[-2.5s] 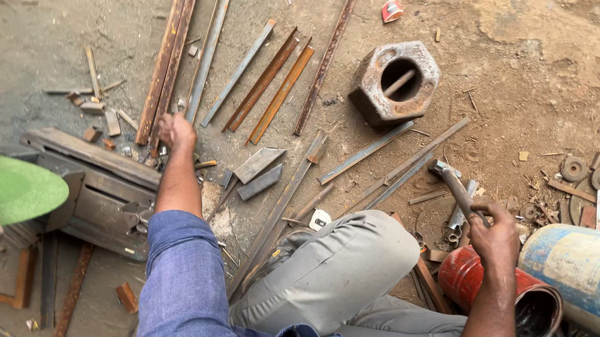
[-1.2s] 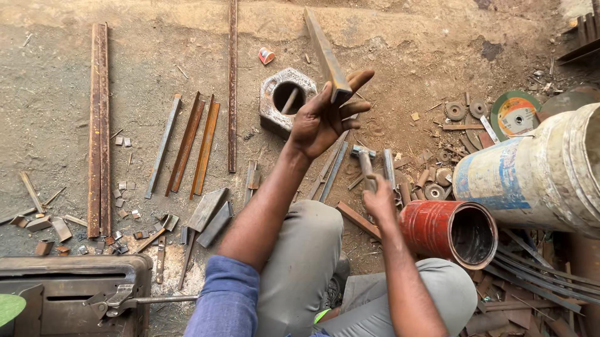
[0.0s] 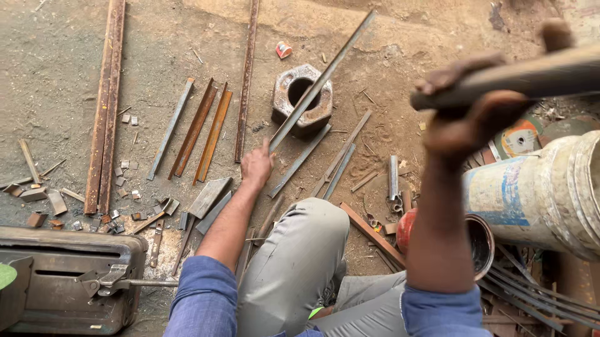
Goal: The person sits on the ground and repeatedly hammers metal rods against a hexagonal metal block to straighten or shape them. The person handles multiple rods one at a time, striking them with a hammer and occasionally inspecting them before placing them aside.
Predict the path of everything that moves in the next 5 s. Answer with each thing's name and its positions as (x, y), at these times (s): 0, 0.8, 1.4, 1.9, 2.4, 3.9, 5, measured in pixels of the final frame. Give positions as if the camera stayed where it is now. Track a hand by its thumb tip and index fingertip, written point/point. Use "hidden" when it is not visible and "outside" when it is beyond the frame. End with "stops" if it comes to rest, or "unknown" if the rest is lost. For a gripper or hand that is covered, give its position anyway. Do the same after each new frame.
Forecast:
metal-handled hammer: (553, 75) (335, 156) (365, 156) (368, 155) (378, 151) (330, 138) (338, 112)
long grey angle iron: (322, 82) (315, 85) (342, 60) (355, 41) (353, 59) (274, 148) (264, 72)
left hand: (276, 154)/(266, 144) (308, 121)/(326, 124) (335, 98)/(360, 94) (357, 69)/(390, 75) (341, 75)/(370, 91) (242, 237)/(231, 235) (256, 162)/(249, 164)
right hand: (493, 106)/(491, 69) (339, 176)/(350, 167) (369, 165)/(354, 173) (366, 168)/(356, 174) (372, 164)/(366, 177) (329, 174)/(339, 173) (342, 138)/(346, 150)

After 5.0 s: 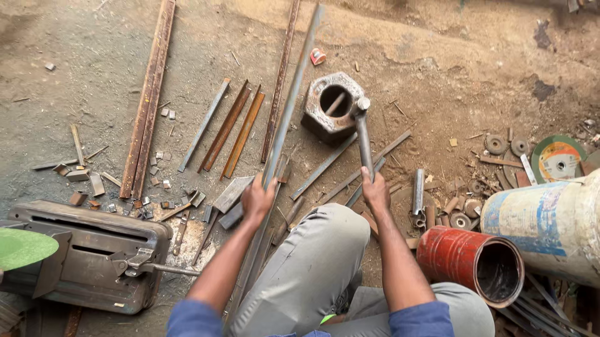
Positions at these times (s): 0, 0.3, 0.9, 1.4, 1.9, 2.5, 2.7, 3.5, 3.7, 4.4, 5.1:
metal-handled hammer: (364, 140) (357, 142) (368, 145) (370, 145) (367, 148) (360, 149) (360, 150) (367, 148) (367, 149) (486, 116) (426, 75)
long grey angle iron: (294, 92) (290, 80) stops
long rusty angle iron: (155, 96) (155, 96) (155, 96) (177, 96) (189, 80) (320, 91) (357, 88) (417, 71) (418, 73) (359, 85) (356, 84)
left hand: (274, 181)/(267, 181) (247, 134)/(234, 123) (172, 184)/(141, 172) (179, 177)/(164, 168) (202, 163)/(190, 161) (292, 169)/(283, 171) (326, 158)/(319, 159) (413, 102)/(436, 113) (414, 97)/(430, 116) (313, 161)/(303, 154) (304, 165)/(298, 157)
right hand: (365, 168)/(367, 180) (359, 169)/(361, 178) (369, 175)/(369, 187) (370, 173)/(369, 185) (367, 176)/(367, 188) (362, 178)/(363, 188) (363, 179)/(364, 187) (368, 179)/(363, 189) (367, 178)/(362, 190) (443, 171)/(424, 163) (407, 129)/(398, 136)

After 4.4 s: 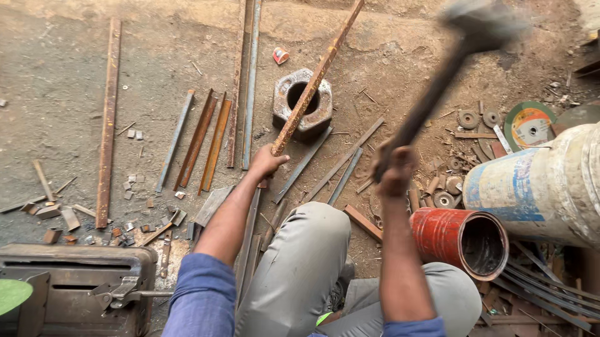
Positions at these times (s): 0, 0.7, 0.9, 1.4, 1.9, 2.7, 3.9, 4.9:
metal-handled hammer: (436, 89) (375, 56) (513, 28) (341, 136) (351, 151) (353, 135) (441, 36) (336, 134)
long rusty angle iron: (317, 77) (317, 76) (315, 80) (301, 99) (345, 60) (329, 76) (284, 140) (249, 67)
left hand: (286, 160)/(277, 154) (279, 165)/(272, 158) (275, 176)/(265, 162) (284, 180)/(279, 182) (345, 87)/(377, 80) (302, 93)/(341, 106) (247, 232)/(248, 226) (250, 131)/(224, 120)
right hand: (404, 150)/(387, 144) (364, 113)/(360, 122) (395, 99)/(382, 88) (349, 162)/(352, 171) (348, 165)/(353, 174) (354, 156)/(347, 173) (388, 90)/(375, 95) (337, 164)/(344, 174)

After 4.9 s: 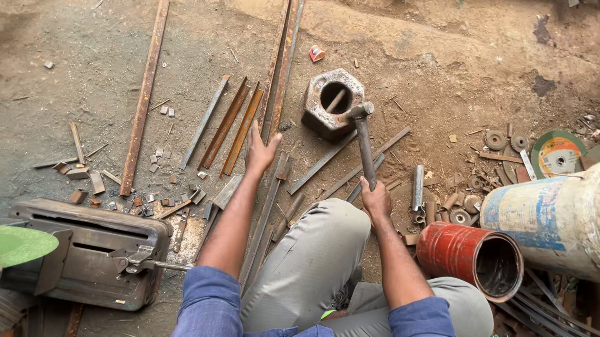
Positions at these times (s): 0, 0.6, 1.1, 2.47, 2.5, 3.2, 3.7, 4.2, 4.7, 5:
metal-handled hammer: (366, 148) (372, 155) (378, 157) (373, 152) (372, 153) (373, 166) (368, 174) (384, 160) outside (374, 155)
long rusty angle iron: (283, 67) (278, 91) stops
long rusty angle iron: (144, 95) (144, 95) (168, 80) (347, 111) (352, 113) (405, 104) (393, 95) (378, 124) (366, 102) (362, 100)
left hand: (279, 135)/(253, 121) (167, 162)/(132, 157) (161, 173)/(135, 176) (310, 173)/(299, 170) (314, 170)/(304, 168) (390, 129)/(418, 121) (381, 116)/(411, 137) (353, 143)/(360, 153) (336, 151)/(326, 167) (332, 151)/(324, 166)
right hand: (363, 179)/(368, 189) (364, 185)/(372, 194) (375, 189)/(381, 199) (371, 183)/(380, 189) (371, 183)/(380, 188) (367, 184)/(376, 189) (365, 192)/(372, 197) (367, 197)/(374, 199) outside (366, 183)/(373, 181)

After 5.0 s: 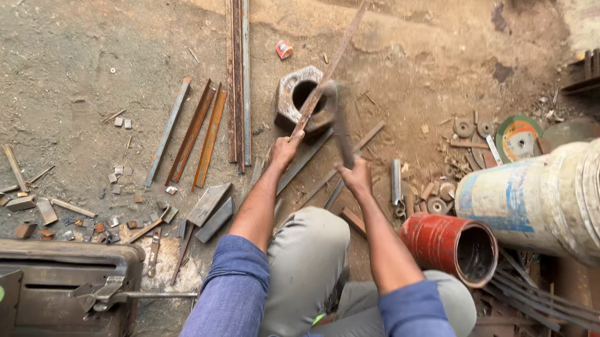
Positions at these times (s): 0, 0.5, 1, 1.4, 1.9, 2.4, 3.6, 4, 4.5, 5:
metal-handled hammer: (343, 129) (559, 100) (347, 130) (332, 158) (335, 165) (387, 98) (329, 143) (334, 135) (481, 115) (348, 91)
long rusty angle iron: (328, 73) (307, 117) (289, 117) (322, 88) (346, 62) (313, 88) (312, 82) (313, 83) (313, 68) (311, 71)
left hand: (301, 133)/(294, 150) (268, 195)/(260, 211) (262, 202)/(256, 215) (317, 123)/(341, 129) (350, 94)/(383, 86) (292, 156)/(286, 156) (289, 148)/(277, 148) (284, 148)/(280, 149) (302, 132)/(299, 145) (299, 132)/(296, 148)
right hand: (338, 157)/(345, 155) (454, 77)/(476, 69) (344, 171)/(351, 166) (337, 189)/(343, 179) (334, 189)/(342, 180) (365, 143)/(361, 146) (332, 169)/(340, 174) (335, 161)/(333, 174) (405, 143)/(390, 124) (345, 132)/(341, 133)

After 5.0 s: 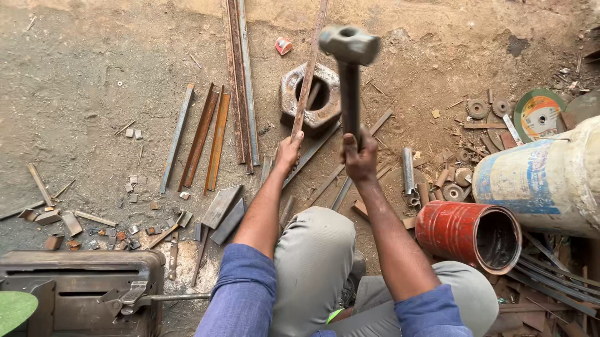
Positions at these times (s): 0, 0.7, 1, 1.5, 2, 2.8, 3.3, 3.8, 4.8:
metal-handled hammer: (350, 92) (348, 143) (348, 145) (348, 146) (348, 148) (540, 78) (328, 138) (333, 142) (345, 146)
long rusty angle iron: (310, 66) (318, 80) (341, 65) (356, 42) (361, 47) (302, 95) (302, 101) (286, 105) (238, 82)
left hand: (301, 132)/(299, 148) (308, 149)/(310, 154) (327, 96)/(357, 96) (342, 65)/(375, 66) (343, 62)/(371, 88) (277, 179)/(280, 197) (275, 189)/(271, 204) (274, 194)/(264, 203) (248, 192)/(237, 183)
right hand: (348, 138)/(344, 137) (350, 168)/(355, 174) (349, 167)/(354, 175) (350, 169)/(355, 175) (349, 169)/(354, 177) (451, 113)/(428, 79) (329, 167)/(343, 164) (328, 173)/(338, 174) (332, 171)/(337, 172)

